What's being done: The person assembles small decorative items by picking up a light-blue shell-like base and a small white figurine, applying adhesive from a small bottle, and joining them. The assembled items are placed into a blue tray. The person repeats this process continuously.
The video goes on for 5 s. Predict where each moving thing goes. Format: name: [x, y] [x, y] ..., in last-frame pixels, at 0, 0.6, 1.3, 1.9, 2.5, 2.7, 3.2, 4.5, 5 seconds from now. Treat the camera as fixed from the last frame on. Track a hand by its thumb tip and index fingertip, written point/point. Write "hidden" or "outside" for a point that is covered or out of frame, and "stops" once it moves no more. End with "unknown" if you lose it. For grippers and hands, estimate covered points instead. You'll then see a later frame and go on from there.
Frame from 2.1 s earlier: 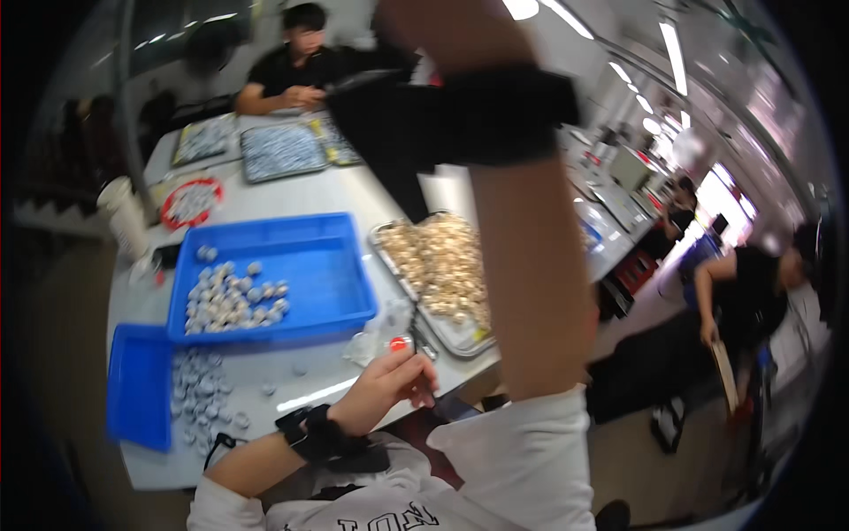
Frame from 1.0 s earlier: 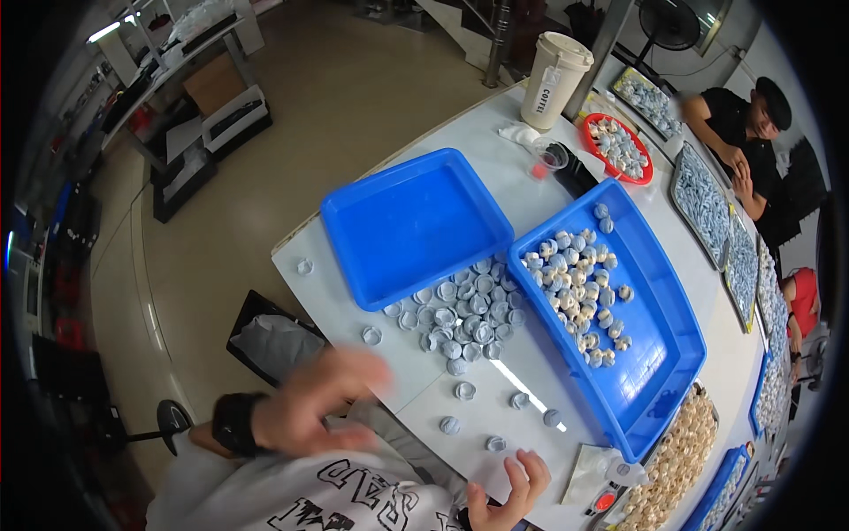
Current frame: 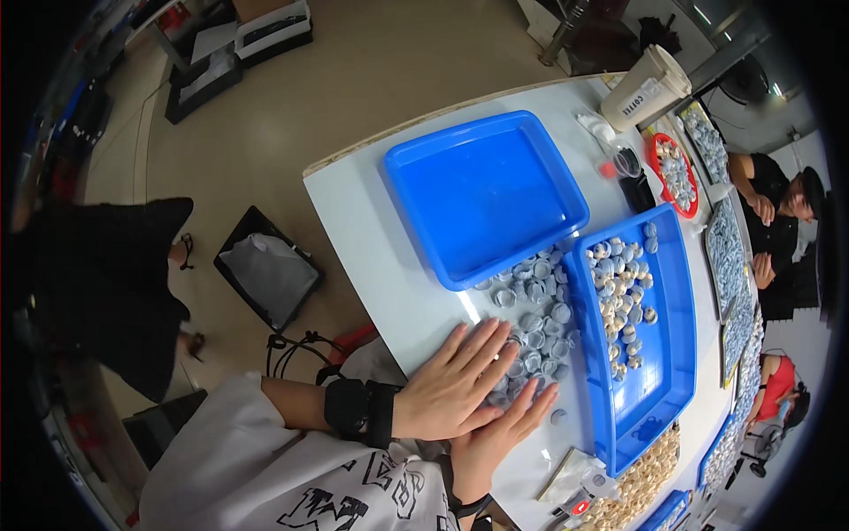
pile of light-blue shells: [528, 332] [539, 332] [534, 338] [530, 343] [533, 352] [530, 351] [529, 357] [534, 365] [534, 365]
left hand: [498, 415]/[512, 346] [445, 380]/[474, 300] [511, 277]/[556, 260] [526, 334]/[552, 271] [494, 385]/[537, 316] [475, 380]/[534, 298] [462, 416]/[512, 352] [426, 364]/[453, 340] [449, 360]/[463, 344]
right hand: [471, 397]/[539, 381] [485, 448]/[547, 424] [597, 428]/[586, 384] [573, 444]/[565, 422] [544, 473]/[523, 462] [548, 484]/[526, 471] [544, 492]/[522, 479] [571, 521]/[587, 516] outside

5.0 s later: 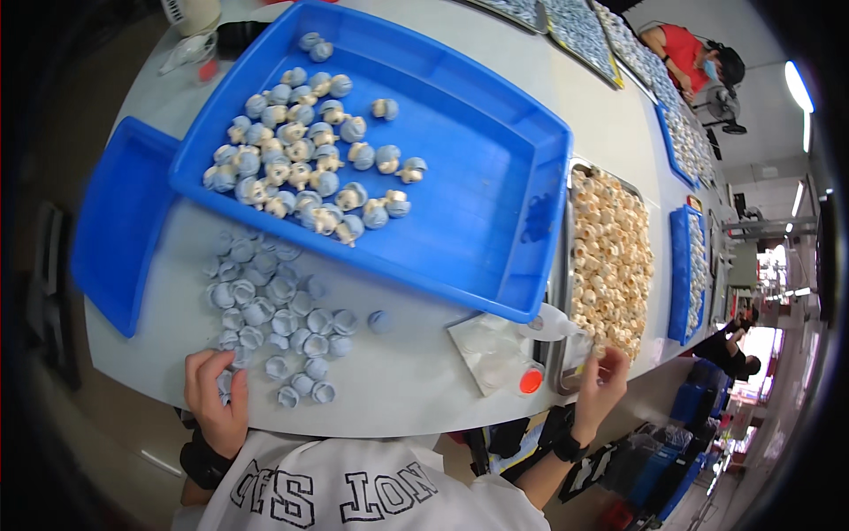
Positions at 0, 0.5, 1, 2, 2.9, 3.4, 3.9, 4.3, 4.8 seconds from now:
handful of light-blue shells: [225, 385] [208, 446] [343, 442] [344, 423] [346, 434] [354, 448] [341, 455] [343, 453] [282, 419]
light-blue shell base: hidden hidden [371, 451] [378, 430] [378, 439] [395, 444] [372, 449] [383, 457] [318, 422]
small white figurine: [601, 350] [632, 440] [537, 436] [533, 390] [442, 459] [416, 450] [405, 452] [397, 453] [338, 427]
left hand: [239, 374]/[226, 356] [197, 433]/[226, 442] [380, 479]/[386, 434] [385, 451]/[378, 412] [389, 463]/[371, 415] [396, 458]/[404, 424] [373, 469]/[383, 384] [370, 461]/[395, 393] [333, 455]/[332, 408]
right hand: [594, 360]/[606, 350] [633, 446]/[635, 423] [527, 446]/[545, 426] [526, 399]/[546, 380] [434, 474]/[459, 437] [406, 458]/[425, 434] [375, 448]/[375, 424] [365, 461]/[384, 428] [336, 457]/[394, 373]

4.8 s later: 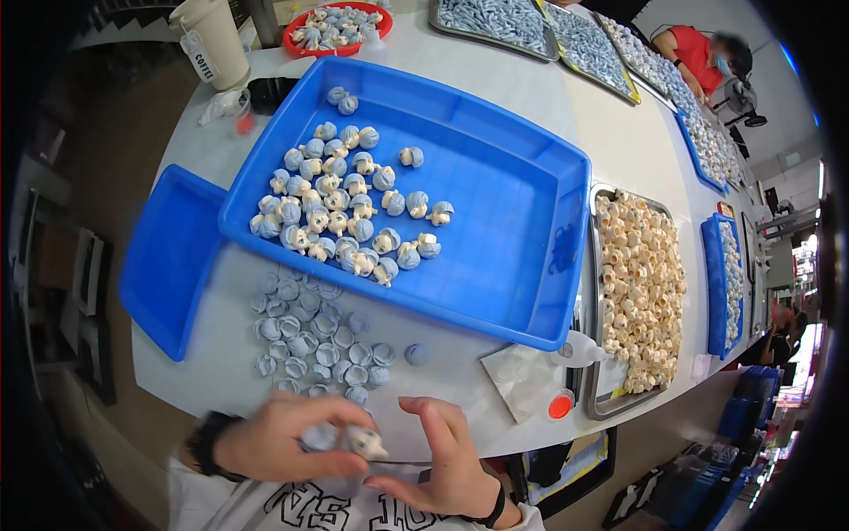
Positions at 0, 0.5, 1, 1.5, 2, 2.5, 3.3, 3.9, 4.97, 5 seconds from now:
handful of light-blue shells: [318, 435] [240, 280] [235, 307] [249, 422] [344, 410] [314, 393] [351, 436] [356, 448] [379, 439] [379, 439]
light-blue shell base: hidden hidden hidden hidden hidden hidden [380, 428] [388, 448] [422, 446] [422, 448]
small white figurine: hidden hidden hidden hidden hidden [625, 374] [575, 422] [561, 413] [434, 454] [433, 454]
left hand: [363, 469]/[366, 428] [271, 278]/[266, 225] [258, 302]/[248, 279] [254, 414]/[265, 431] [337, 414]/[353, 397] [289, 346]/[329, 339] [374, 446]/[398, 421] [376, 458]/[388, 429] [414, 453]/[431, 420] [413, 452]/[430, 416]
right hand: [368, 475]/[423, 396] [375, 471]/[383, 408] [377, 463]/[376, 414] [374, 468]/[363, 443] [627, 386]/[635, 366] [621, 380]/[633, 371] [560, 432]/[585, 414] [552, 422]/[574, 408] [428, 467]/[446, 445] [428, 467]/[444, 444]

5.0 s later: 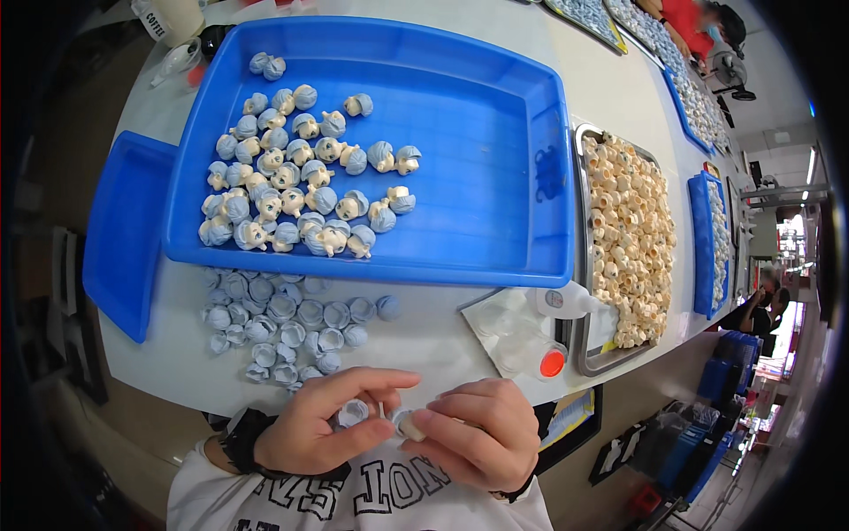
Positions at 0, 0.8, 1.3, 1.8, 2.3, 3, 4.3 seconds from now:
handful of light-blue shells: [352, 413] [358, 418] [343, 409] [328, 398] [361, 428] hidden [340, 426]
light-blue shell base: [401, 419] [405, 429] [347, 387] hidden hidden hidden hidden
small white figurine: [414, 426] [418, 423] [347, 369] hidden hidden hidden hidden
light-blue shell base: hidden hidden hidden [331, 396] [372, 424] hidden [368, 419]
small white figurine: hidden hidden hidden [632, 341] [622, 431] [363, 414] [554, 371]
left hand: [391, 426]/[408, 381] [384, 416]/[405, 389] [314, 377]/[353, 379] [334, 422]/[351, 381] [383, 459]/[402, 434] [356, 411]/[363, 425] [378, 441]/[386, 394]
right hand: [410, 440]/[425, 415] [374, 454]/[416, 405] [394, 490]/[404, 390] [620, 350]/[632, 345] [613, 434]/[628, 421] [382, 440]/[376, 420] [547, 381]/[571, 366]

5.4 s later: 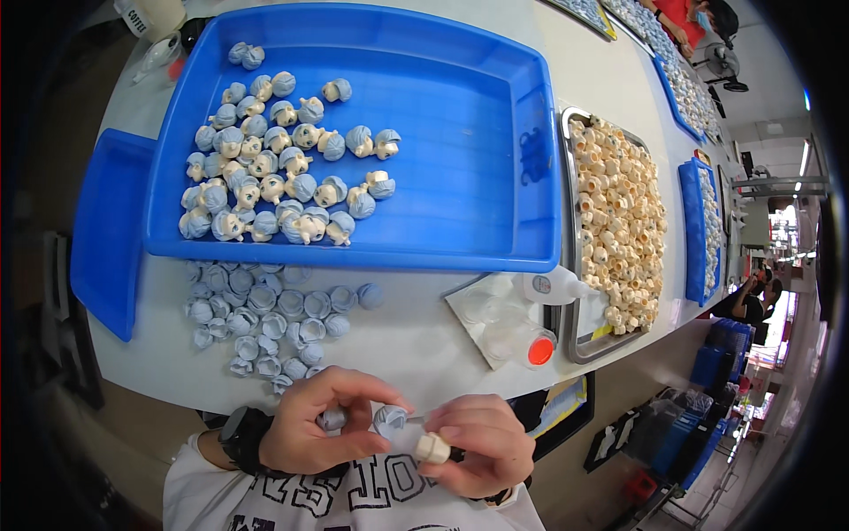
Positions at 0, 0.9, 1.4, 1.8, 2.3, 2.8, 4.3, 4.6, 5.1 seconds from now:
handful of light-blue shells: [330, 419] [328, 417] hidden hidden hidden [233, 350] [346, 413] [341, 410] [337, 409]
light-blue shell base: [390, 421] [383, 423] [388, 428] [362, 418] [302, 397] [234, 254] hidden hidden hidden
small white figurine: [432, 449] [402, 424] [404, 425] [379, 419] [318, 396] [232, 233] hidden hidden hidden
left hand: [385, 443]/[387, 397] [372, 438]/[373, 383] [356, 419]/[381, 381] [359, 432]/[378, 415] [275, 409]/[339, 399] [191, 231]/[276, 263] [352, 432]/[380, 410] [348, 436]/[376, 406] [346, 430]/[371, 407]
right hand: [408, 459]/[442, 426] [380, 453]/[404, 401] [375, 437]/[393, 393] [393, 463]/[442, 358] [438, 423]/[486, 349] [433, 428]/[456, 378] [605, 330]/[618, 316] [635, 263]/[653, 226] [594, 293]/[610, 265]

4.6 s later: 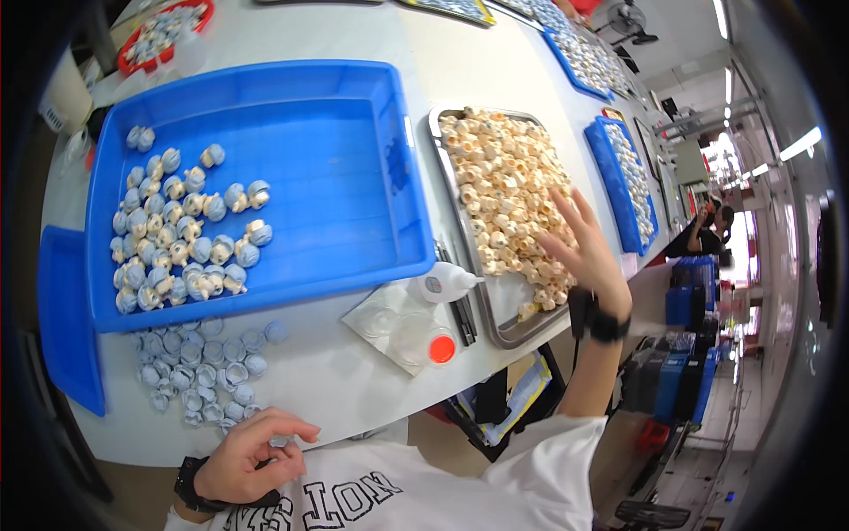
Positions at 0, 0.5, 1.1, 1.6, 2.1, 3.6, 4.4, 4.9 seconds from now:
left hand: [293, 463]/[310, 431] [289, 458]/[307, 434] [293, 462]/[309, 434] [285, 457]/[304, 430] [282, 450]/[303, 431] [276, 451]/[294, 426] stops
right hand: [543, 238]/[555, 196] [511, 278]/[521, 247] [492, 225]/[498, 203] [512, 179]/[527, 153] [465, 156]/[469, 137] [484, 174]/[494, 169] [468, 161]/[463, 137] [502, 150]/[508, 124]

